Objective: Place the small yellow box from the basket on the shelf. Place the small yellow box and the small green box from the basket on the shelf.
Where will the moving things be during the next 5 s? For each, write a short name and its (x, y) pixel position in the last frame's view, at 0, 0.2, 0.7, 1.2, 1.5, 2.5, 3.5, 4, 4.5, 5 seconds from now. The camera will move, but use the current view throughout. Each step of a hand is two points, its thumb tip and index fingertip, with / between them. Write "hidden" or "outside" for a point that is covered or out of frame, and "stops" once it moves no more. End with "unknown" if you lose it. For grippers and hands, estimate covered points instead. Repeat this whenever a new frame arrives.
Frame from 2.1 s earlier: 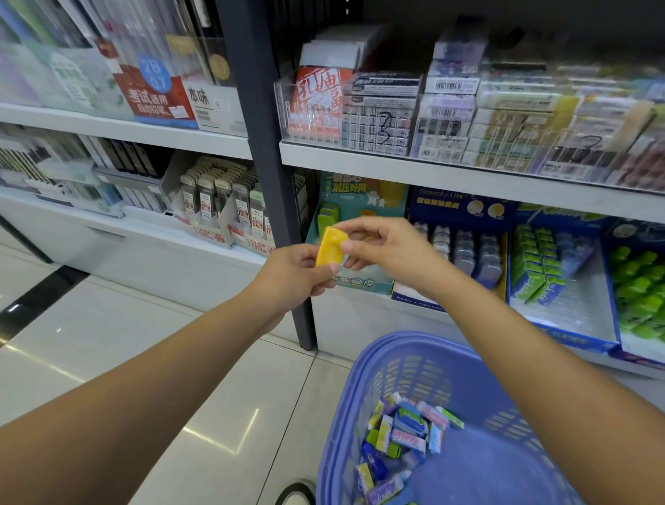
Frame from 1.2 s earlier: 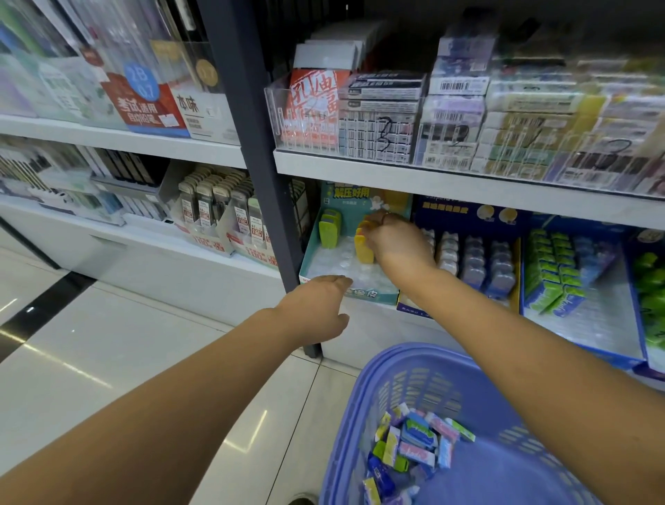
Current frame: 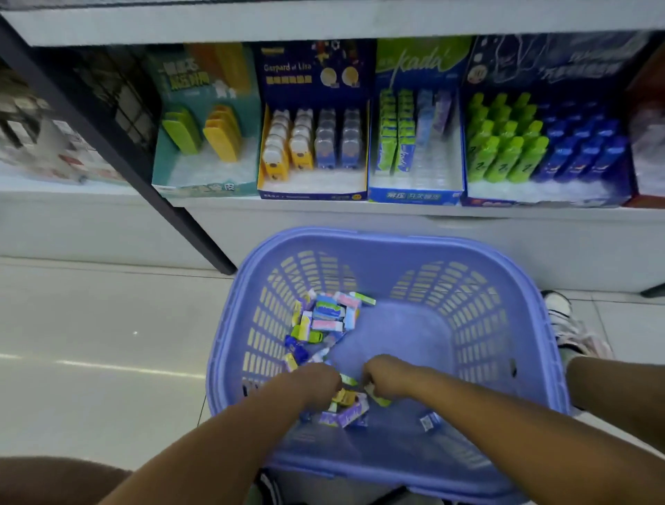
small yellow box: hidden hidden hidden (296, 267) (225, 213) (125, 194) (172, 184) (218, 148) stops
small green box: (378, 396) (374, 390) (375, 369) (333, 273) (305, 213) (175, 143) stops
left hand: (319, 393)/(326, 389) (325, 384)/(337, 375) (339, 367)/(334, 367) (307, 253)/(297, 277) (235, 211)/(243, 229) (126, 204)/(135, 210) (177, 184)/(174, 177) (213, 205)/(210, 171) (225, 206)/(226, 171) (215, 205)/(221, 206)
right hand: (378, 388)/(369, 384) (383, 396)/(371, 372) (381, 382)/(378, 363) (340, 272)/(324, 262) (311, 208)/(309, 194) (169, 131)/(166, 119) (166, 175)/(146, 163) (218, 139)/(212, 129) (216, 139)/(210, 135) (234, 173)/(240, 167)

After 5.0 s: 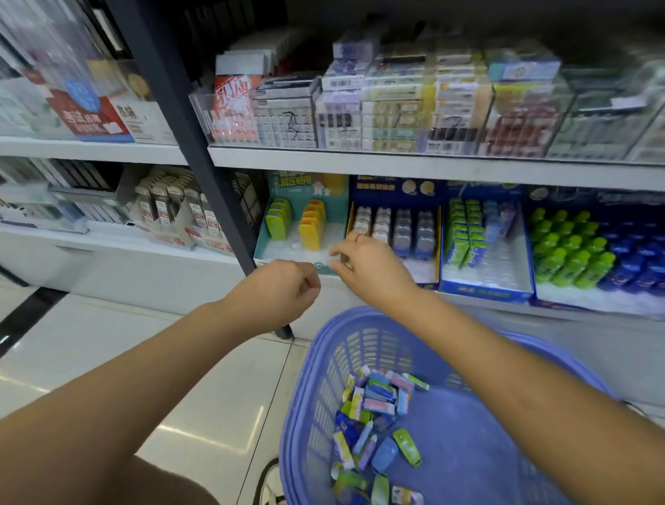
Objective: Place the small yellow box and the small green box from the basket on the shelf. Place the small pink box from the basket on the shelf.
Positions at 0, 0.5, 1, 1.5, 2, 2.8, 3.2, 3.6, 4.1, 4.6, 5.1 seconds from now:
small pink and blue box: (403, 402) (403, 402) (404, 398) (418, 394) (454, 269) (495, 234) (492, 241) hidden hidden hidden (492, 234)
small pink and blue box: (379, 406) (379, 406) (387, 419) (402, 379) (406, 282) (453, 266) (452, 273) (472, 264) (491, 243) (490, 247) (489, 250)
left hand: (316, 286)/(318, 286) (381, 397)/(381, 384) (375, 407)/(377, 394) (391, 368)/(386, 380) (405, 270)/(418, 293) (458, 271)/(455, 269) (463, 268)/(452, 268) (488, 263)/(481, 259) (467, 317)/(481, 272) (466, 311)/(473, 278) (379, 377)/(371, 367)
right hand: (330, 259)/(332, 254) (418, 416)/(429, 423) (396, 408)/(406, 417) (428, 387)/(430, 394) (455, 273)/(460, 268) (503, 227)/(504, 216) (499, 237)/(498, 225) (486, 252)/(476, 240) (504, 236)/(497, 228) (504, 241)/(501, 229) (419, 387)/(418, 384)

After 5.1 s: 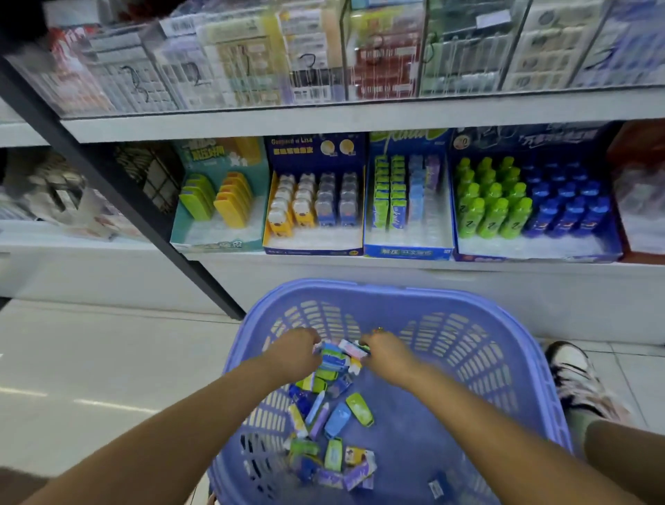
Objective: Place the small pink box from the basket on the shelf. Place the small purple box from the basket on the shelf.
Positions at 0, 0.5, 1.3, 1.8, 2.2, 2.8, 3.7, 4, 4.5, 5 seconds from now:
small pink and blue box: (352, 349) (350, 353) (366, 291) (418, 208) (416, 209) (416, 216) stops
small purple and yellow box: (320, 420) (327, 386) (342, 317) (353, 202) (342, 208) (385, 224) (432, 184) stops
small purple and yellow box: (359, 474) (359, 474) (359, 474) (359, 474) (359, 474) (359, 474) (359, 474) (359, 474) (359, 474) (379, 421)
small purple and yellow box: (329, 478) (329, 478) (329, 478) (329, 478) (329, 478) (329, 478) (329, 478) (329, 478) (329, 478) (346, 439)
left hand: (317, 348)/(313, 339) (330, 405)/(319, 395) (345, 305)/(343, 316) (350, 211)/(353, 212) (353, 204)/(354, 204) (386, 240)/(392, 228) (387, 280)/(401, 231) (383, 284)/(376, 286) (323, 447)/(333, 431) (323, 476)/(329, 457)
right hand: (362, 352)/(363, 349) (353, 357)/(354, 349) (368, 277)/(370, 283) (418, 200)/(426, 188) (417, 201)/(421, 191) (405, 195)/(409, 188) (436, 175)/(438, 182) (411, 222)/(423, 218) (377, 458)/(360, 440) (381, 472)/(374, 458)

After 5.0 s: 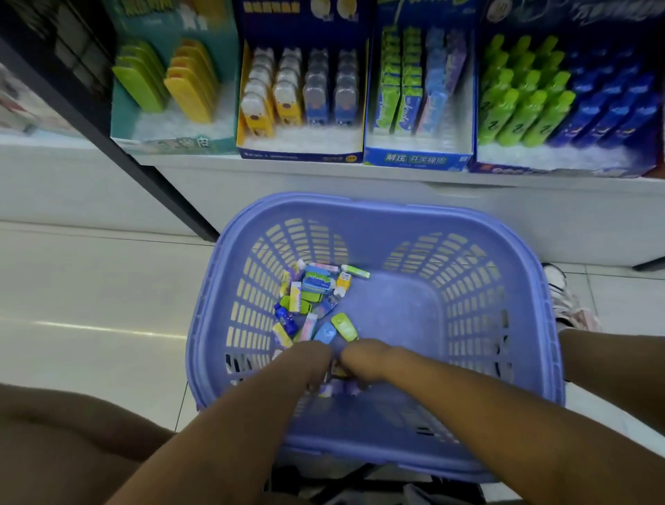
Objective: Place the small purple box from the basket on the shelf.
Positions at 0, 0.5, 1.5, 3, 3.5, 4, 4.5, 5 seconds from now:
small purple and yellow box: (380, 340) (398, 288) (459, 71) hidden hidden (457, 68) stops
small purple and yellow box: (341, 359) (357, 320) (412, 118) (458, 83) stops
small green box: (345, 327) (345, 327) (345, 327) (345, 327) (345, 327) (346, 328) (356, 329) (377, 317)
left hand: (310, 387)/(314, 370) (355, 316)/(350, 319) (411, 133)/(407, 135) (389, 192)/(410, 128) (361, 215)/(367, 195) (303, 350)/(315, 333) (314, 360)/(323, 349) (310, 363)/(325, 353)
right hand: (365, 382)/(358, 370) (391, 269)/(397, 274) (454, 72)/(457, 58) (460, 79)/(462, 67) (405, 141)/(418, 147) (356, 332)/(339, 305) (361, 338)/(355, 322) (377, 328)/(378, 315)

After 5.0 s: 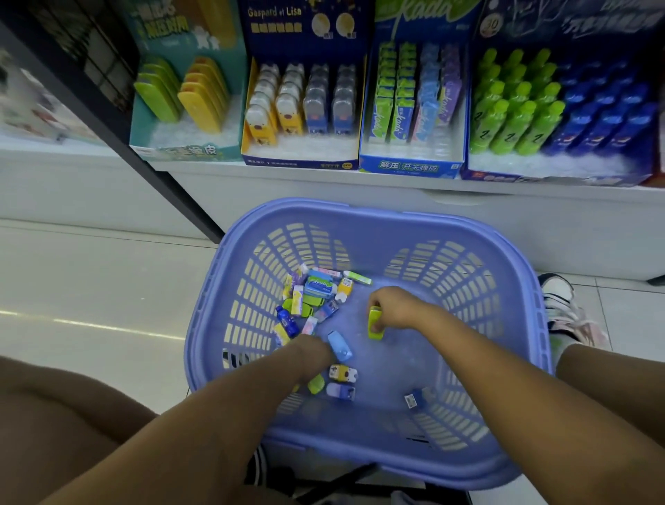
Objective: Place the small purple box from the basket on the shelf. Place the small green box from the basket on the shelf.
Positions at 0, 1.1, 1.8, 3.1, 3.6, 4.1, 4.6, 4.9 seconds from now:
small green box: (375, 322) (298, 115) (174, 75) hidden hidden hidden (178, 64) (178, 64)
small green box: (316, 383) (175, 141) (14, 141) (108, 52) (169, 87) (173, 86) stops
left hand: (309, 365)/(325, 356) (219, 163)/(229, 162) (72, 128)/(117, 159) (135, 128)/(136, 112) (185, 176)/(178, 131) (178, 179)/(175, 133) (209, 204)/(222, 202) (290, 300)/(289, 295)
right hand: (375, 332)/(377, 320) (302, 113)/(306, 89) (185, 65)/(181, 52) (132, 49)/(136, 31) (173, 60)/(171, 56) (187, 83)/(193, 74) (275, 217)/(291, 222) (338, 313)/(326, 308)

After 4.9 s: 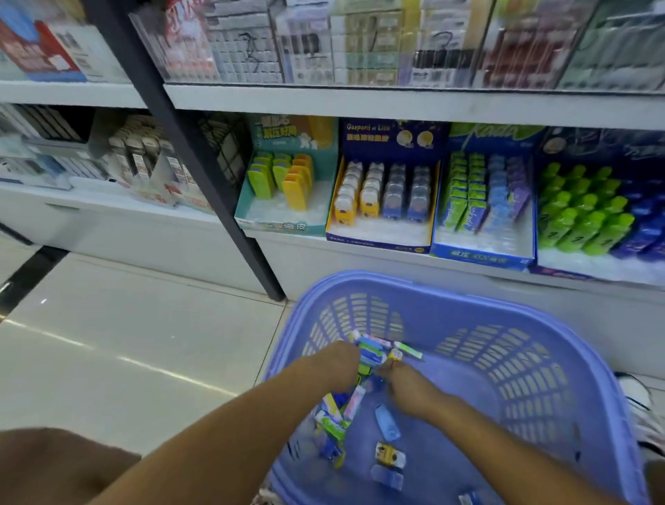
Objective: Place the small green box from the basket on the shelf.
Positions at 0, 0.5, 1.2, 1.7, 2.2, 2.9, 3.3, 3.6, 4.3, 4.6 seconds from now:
small green box: hidden hidden hidden (402, 337) (331, 203) (277, 187) (275, 185) (278, 187) hidden hidden
small green box: hidden hidden hidden (365, 333) (260, 245) (204, 238) (216, 234) (220, 223) (245, 199) (244, 197)
left hand: (348, 367)/(345, 362) (342, 379)/(344, 357) (340, 377)/(342, 363) (369, 320)/(375, 337) (264, 227)/(285, 250) (221, 238)/(229, 238) (225, 241)/(232, 230) (233, 245)/(238, 228) (249, 216)/(246, 198) (238, 188)/(227, 178)
right hand: (391, 386)/(377, 379) (382, 389)/(365, 361) (378, 378)/(377, 369) (391, 341)/(392, 328) (332, 202)/(336, 185) (274, 183)/(277, 171) (274, 177)/(281, 174) (281, 172)/(291, 163) (246, 197)/(240, 188) (242, 204)/(224, 180)

